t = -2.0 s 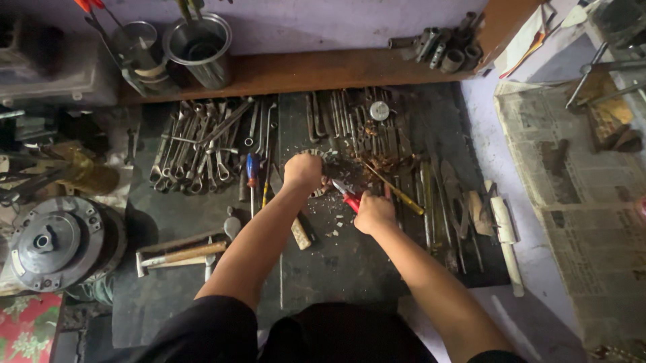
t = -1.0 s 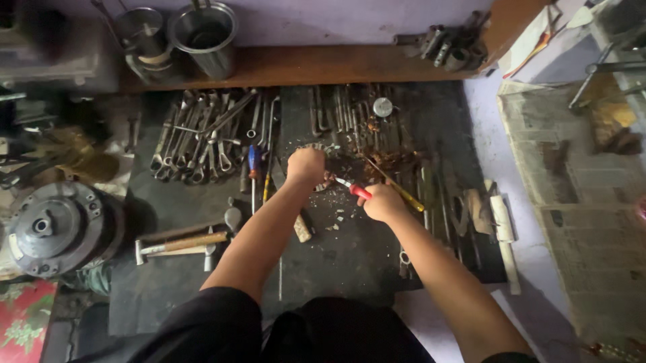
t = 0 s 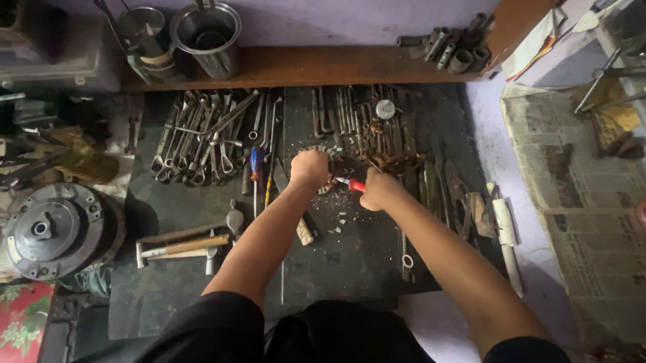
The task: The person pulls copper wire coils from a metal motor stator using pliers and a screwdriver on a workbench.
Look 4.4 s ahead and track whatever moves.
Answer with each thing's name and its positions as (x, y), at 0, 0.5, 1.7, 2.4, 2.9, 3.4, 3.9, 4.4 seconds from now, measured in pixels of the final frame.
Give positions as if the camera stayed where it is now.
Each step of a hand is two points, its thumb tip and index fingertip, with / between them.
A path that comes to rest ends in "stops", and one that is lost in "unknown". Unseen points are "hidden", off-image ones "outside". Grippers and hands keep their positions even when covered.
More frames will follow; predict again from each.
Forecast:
right hand: (367, 196)/(375, 177) (359, 206)/(378, 195) (377, 195)/(377, 181) (374, 198)/(376, 195) (365, 198)/(367, 198) (366, 196)/(368, 175) (359, 206)/(375, 197) (354, 206)/(375, 204)

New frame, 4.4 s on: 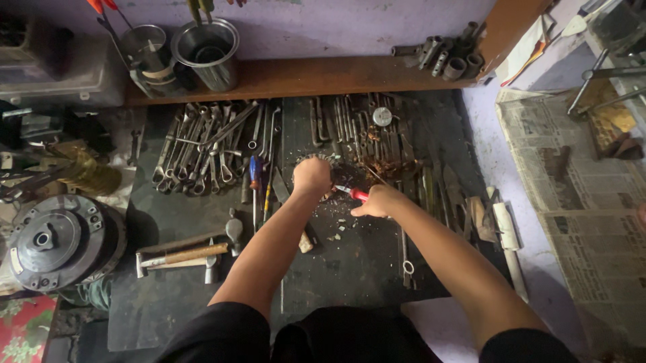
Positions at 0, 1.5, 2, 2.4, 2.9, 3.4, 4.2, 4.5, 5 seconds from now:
right hand: (354, 214)/(376, 212) (366, 195)/(365, 194) (361, 199)/(364, 197) (365, 200)/(366, 198) (357, 211)/(377, 198) (355, 212)/(380, 206) (375, 206)/(378, 192) (377, 205)/(375, 185) (364, 202)/(363, 201)

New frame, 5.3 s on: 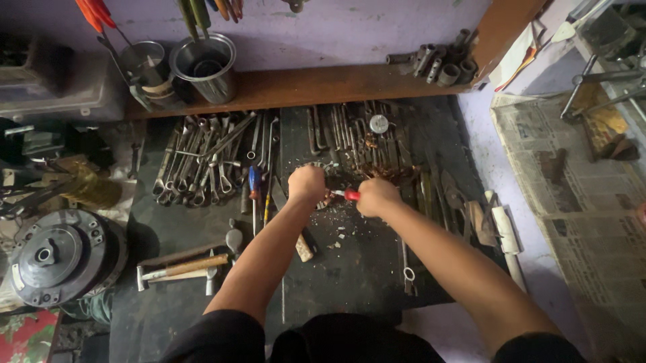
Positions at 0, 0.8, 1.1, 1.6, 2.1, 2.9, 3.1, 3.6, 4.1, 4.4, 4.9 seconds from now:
red-handled pliers: (351, 196) (355, 198) (354, 199) (356, 202) (340, 197) (352, 200) (352, 202) (354, 202) (358, 241) stops
yellow-handled screwdriver: (398, 202) (398, 202) (398, 202) (398, 202) (398, 202) (398, 202) (398, 202) (398, 202) (398, 202) (393, 205) (370, 194)
right hand: (365, 204)/(366, 202) (355, 207)/(360, 205) (362, 211)/(362, 204) (370, 213)/(370, 207) (354, 206)/(358, 205) (350, 218)/(370, 206) (357, 220)/(372, 211) (362, 210)/(366, 192) (373, 214)/(382, 212) (398, 213)/(401, 204) (385, 205)/(383, 197)

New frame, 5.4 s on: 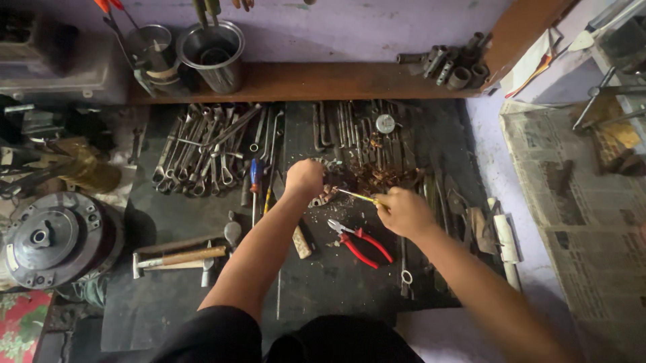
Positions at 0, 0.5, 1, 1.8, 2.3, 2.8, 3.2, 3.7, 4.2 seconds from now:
red-handled pliers: (356, 241) (356, 241) (356, 241) (356, 241) (356, 241) (350, 241) (389, 184) (361, 205) (357, 223)
yellow-handled screwdriver: (369, 200) (366, 197) (370, 189) (391, 146) (408, 191) stops
left hand: (317, 188)/(318, 181) (308, 180)/(310, 173) (307, 179)/(307, 174) (306, 176)/(300, 171) (312, 176)/(309, 173) (316, 175)/(315, 171) (316, 178)/(316, 174) stops
right hand: (379, 206)/(375, 198) (359, 213)/(373, 206) (361, 206)/(375, 203) (377, 169)/(376, 174) (370, 227)/(375, 214) (356, 254)/(355, 230) (379, 193)/(384, 178) (359, 214)/(364, 190) (366, 238)/(354, 229)

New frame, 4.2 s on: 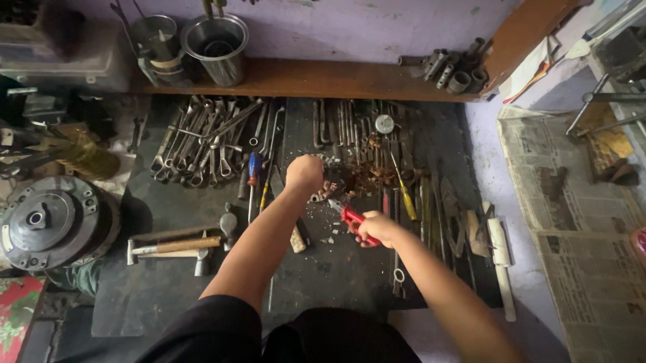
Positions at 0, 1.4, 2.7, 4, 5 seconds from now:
red-handled pliers: (354, 220) (344, 181) (350, 187) (345, 190) (348, 196)
right hand: (362, 236)/(351, 227) (359, 196)/(359, 197) (362, 201)/(368, 187) (351, 195)/(358, 186) (356, 208)/(362, 198)

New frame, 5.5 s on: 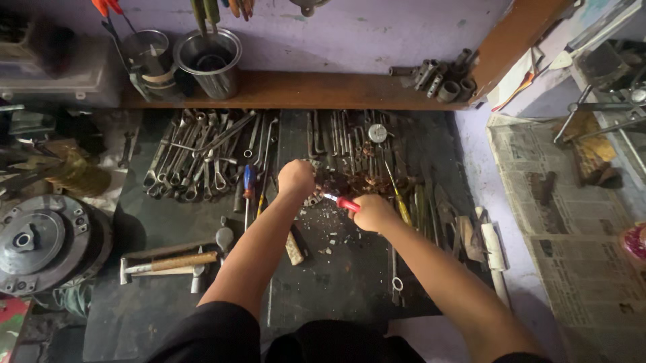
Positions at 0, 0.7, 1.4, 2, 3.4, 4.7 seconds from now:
right hand: (358, 216)/(352, 216) (339, 216)/(362, 212) (358, 218)/(361, 205) (367, 213)/(365, 201) (335, 210)/(348, 208) (335, 221)/(360, 215)

